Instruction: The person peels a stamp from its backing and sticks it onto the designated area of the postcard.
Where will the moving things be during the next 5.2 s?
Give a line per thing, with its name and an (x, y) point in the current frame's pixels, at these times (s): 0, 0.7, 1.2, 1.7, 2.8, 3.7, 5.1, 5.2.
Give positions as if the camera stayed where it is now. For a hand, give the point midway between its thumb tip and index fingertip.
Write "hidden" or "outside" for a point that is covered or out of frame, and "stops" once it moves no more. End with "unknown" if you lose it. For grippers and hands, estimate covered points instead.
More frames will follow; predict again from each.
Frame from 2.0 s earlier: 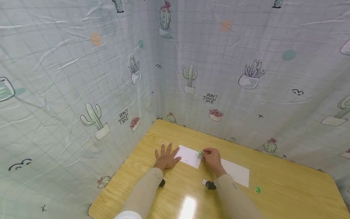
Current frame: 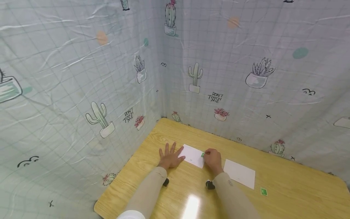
right hand: (205, 155) (205, 156) (204, 155) (204, 156) (208, 154) (220, 148) (253, 158) (255, 159)

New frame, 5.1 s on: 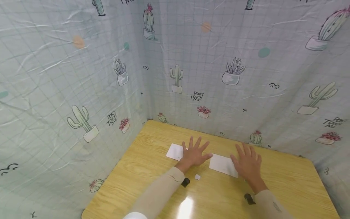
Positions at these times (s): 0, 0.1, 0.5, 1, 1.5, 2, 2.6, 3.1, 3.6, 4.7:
right hand: (234, 150) (236, 151) (239, 157) (243, 164) (245, 171) (245, 176) stops

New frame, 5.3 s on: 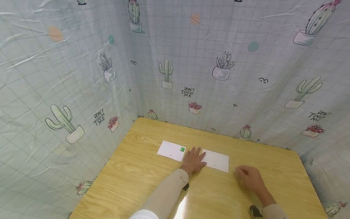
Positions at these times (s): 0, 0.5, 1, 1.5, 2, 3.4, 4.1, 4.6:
green postage stamp: (235, 172) (234, 171) (228, 167) (226, 165) (224, 162) (221, 159) (221, 157) (220, 154)
right hand: (236, 169) (233, 168) (227, 166) (225, 163) (222, 161) (219, 159) (221, 155) (220, 154)

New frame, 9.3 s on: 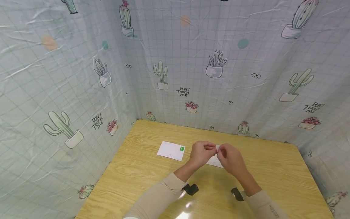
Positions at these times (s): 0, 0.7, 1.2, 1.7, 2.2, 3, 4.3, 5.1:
small white stamp backing paper: hidden (221, 148) (225, 149) (233, 151) (244, 153) (251, 158) (225, 178) (225, 178)
left hand: (217, 149) (217, 148) (218, 148) (216, 147) (214, 146) (214, 146) (220, 148) (223, 153)
right hand: (219, 152) (223, 151) (228, 152) (236, 154) (246, 155) (253, 158) (223, 154) (223, 154)

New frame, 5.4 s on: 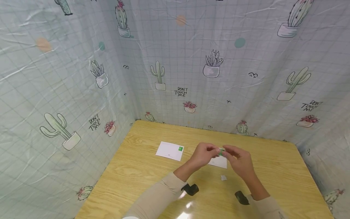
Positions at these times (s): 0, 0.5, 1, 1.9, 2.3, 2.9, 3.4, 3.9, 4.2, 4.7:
left hand: (220, 151) (219, 149) (218, 147) (212, 149) (208, 151) (204, 154) (201, 155) (201, 156) unknown
right hand: (222, 151) (222, 149) (222, 149) (226, 150) (226, 151) (226, 151) (227, 151) (228, 150) stops

